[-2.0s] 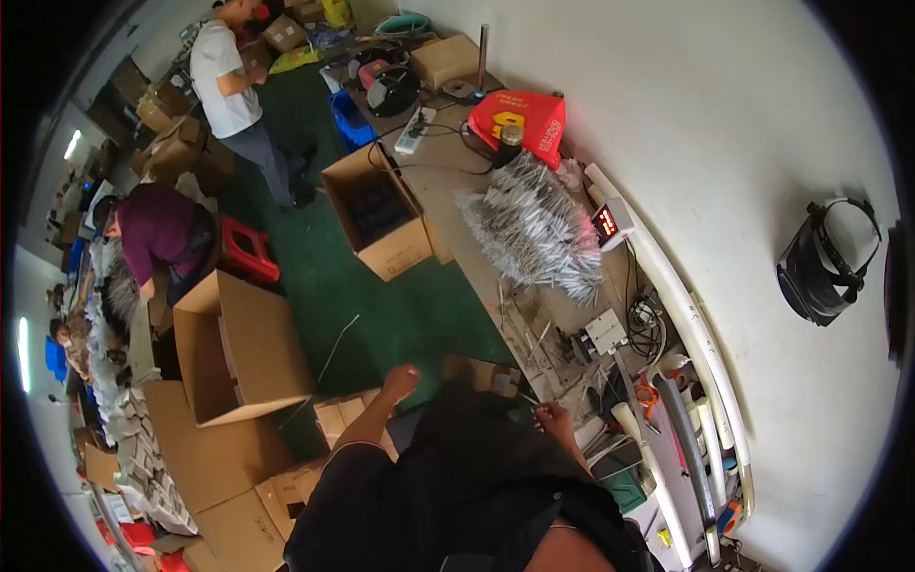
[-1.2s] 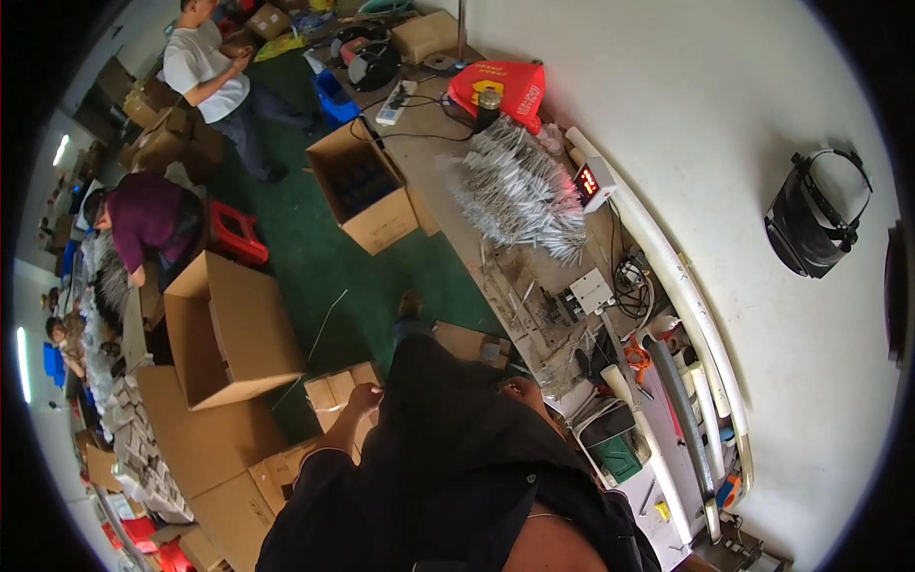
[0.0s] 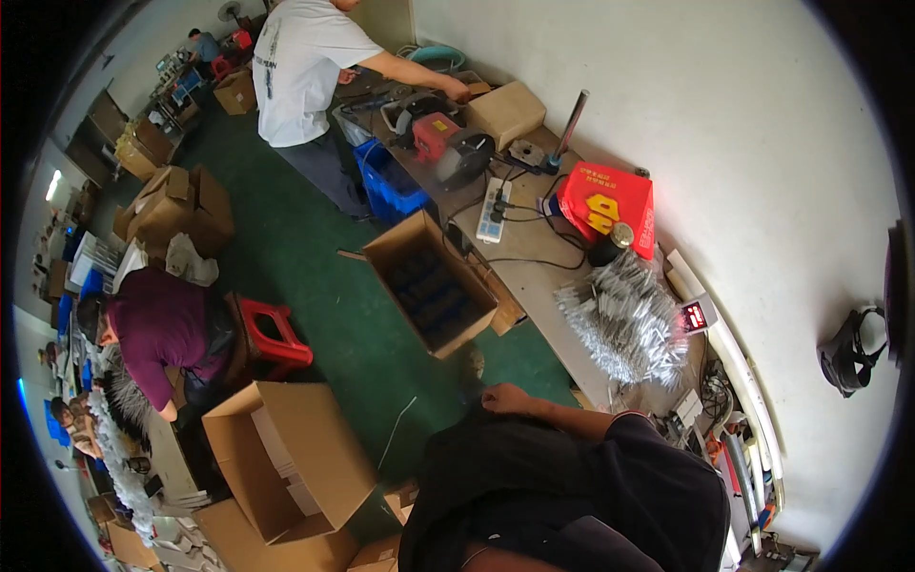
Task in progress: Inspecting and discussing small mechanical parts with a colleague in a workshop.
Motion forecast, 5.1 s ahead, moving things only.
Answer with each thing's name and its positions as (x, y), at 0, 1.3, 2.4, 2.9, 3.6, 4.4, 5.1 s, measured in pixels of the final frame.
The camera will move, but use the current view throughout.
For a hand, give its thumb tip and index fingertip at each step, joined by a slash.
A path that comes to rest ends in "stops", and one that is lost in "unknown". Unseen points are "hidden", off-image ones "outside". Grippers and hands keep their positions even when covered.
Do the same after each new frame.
left hand: (407, 505)/(410, 508) (301, 299)/(301, 300) (314, 323)/(313, 322) stops
right hand: (485, 404)/(485, 401) (424, 328)/(427, 331) (429, 321)/(432, 327) (435, 326)/(438, 333) (430, 319)/(436, 325) (430, 322)/(434, 327) (435, 330)/(435, 335)

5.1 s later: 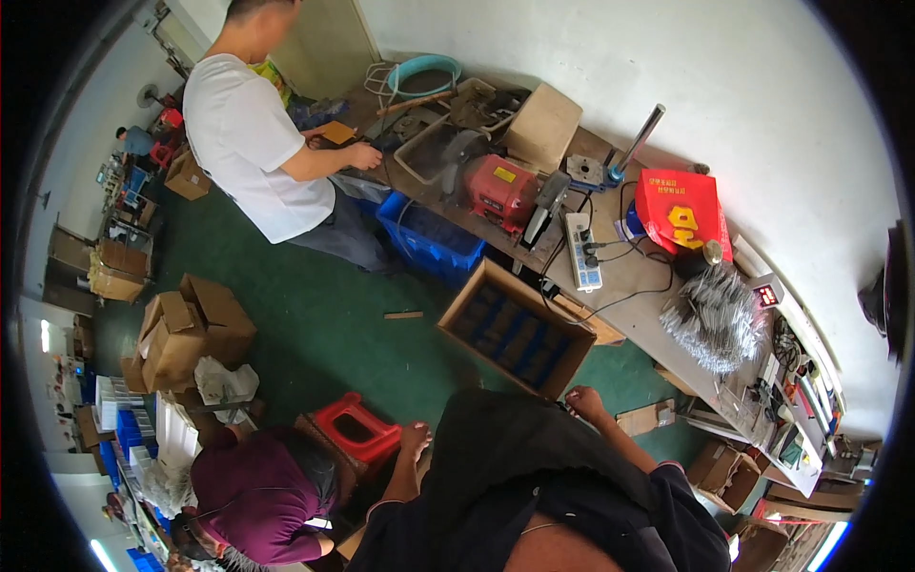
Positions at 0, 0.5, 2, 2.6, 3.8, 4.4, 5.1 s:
small thin metal part: (566, 405) (568, 411) (571, 414) (573, 416) stops

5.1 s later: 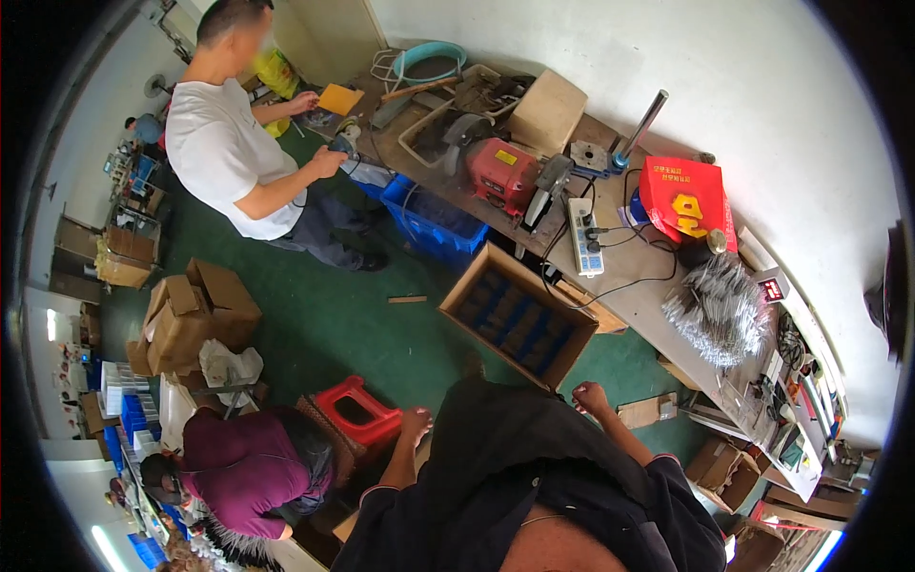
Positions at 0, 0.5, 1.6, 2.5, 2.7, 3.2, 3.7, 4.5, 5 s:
small thin metal part: (578, 405) (577, 403) (582, 405) (585, 411) (590, 417) (594, 420) (586, 418) (584, 419) (585, 411)
right hand: (575, 391)/(574, 395) (575, 391)/(574, 394) (578, 392)/(578, 395) (583, 398)/(582, 401) (587, 404)/(586, 406) (592, 406)/(591, 408) (584, 405)/(582, 407) (582, 405)/(579, 407) (581, 397)/(580, 399)

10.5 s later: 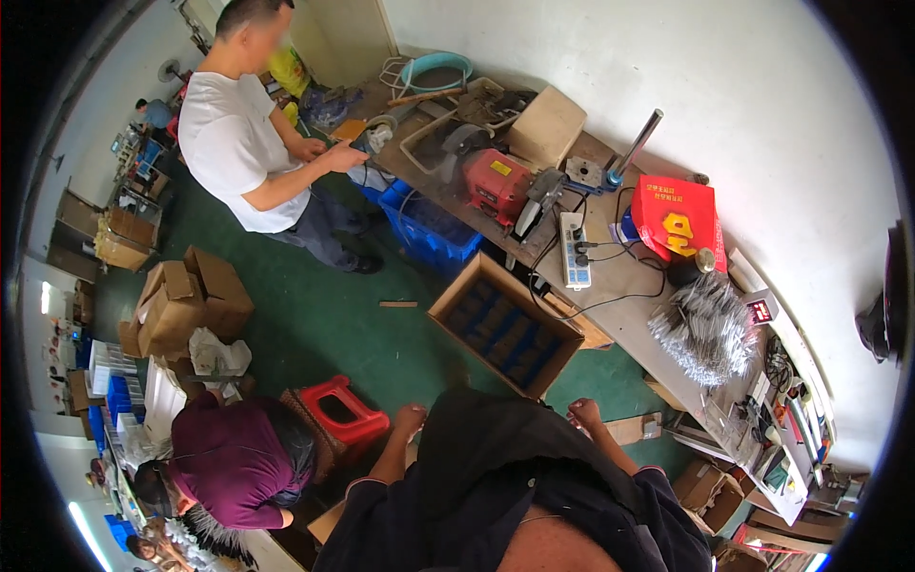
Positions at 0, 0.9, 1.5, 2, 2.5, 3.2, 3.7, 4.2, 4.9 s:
small thin metal part: (572, 419) (573, 422) (581, 447) hidden hidden hidden hidden hidden hidden
left hand: (423, 410)/(427, 413) (427, 413)/(430, 412) (445, 413)/(447, 417) (421, 383)/(419, 386) (425, 400)/(423, 401) (436, 412)/(438, 416) (434, 405)/(436, 408) stops
right hand: (570, 407)/(570, 409) (571, 410)/(570, 412) (585, 436)/(584, 440) (552, 454)/(551, 456) (567, 462)/(569, 462) (579, 428)/(579, 430) (582, 435)/(580, 438) stops

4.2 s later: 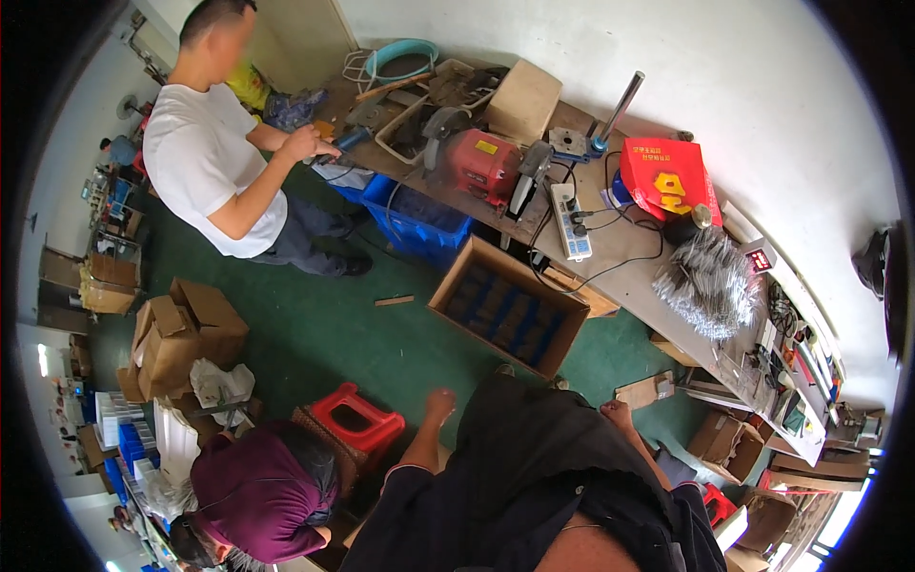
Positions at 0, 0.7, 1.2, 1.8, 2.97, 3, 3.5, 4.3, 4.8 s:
left hand: (452, 393)/(454, 397) (447, 397)/(449, 402) (446, 392)/(448, 398) (445, 400)/(448, 403) (445, 401)/(447, 405) (446, 401)/(448, 405) (445, 405)/(447, 410) (486, 421)/(484, 419) (483, 457)/(481, 456)
right hand: (604, 407)/(603, 408) (597, 408)/(598, 410) (598, 405)/(598, 406) (596, 402)/(597, 405) (595, 407)/(596, 408) (595, 407)/(596, 409) (590, 424)/(591, 427) (618, 452)/(617, 454) (627, 462)/(629, 460)

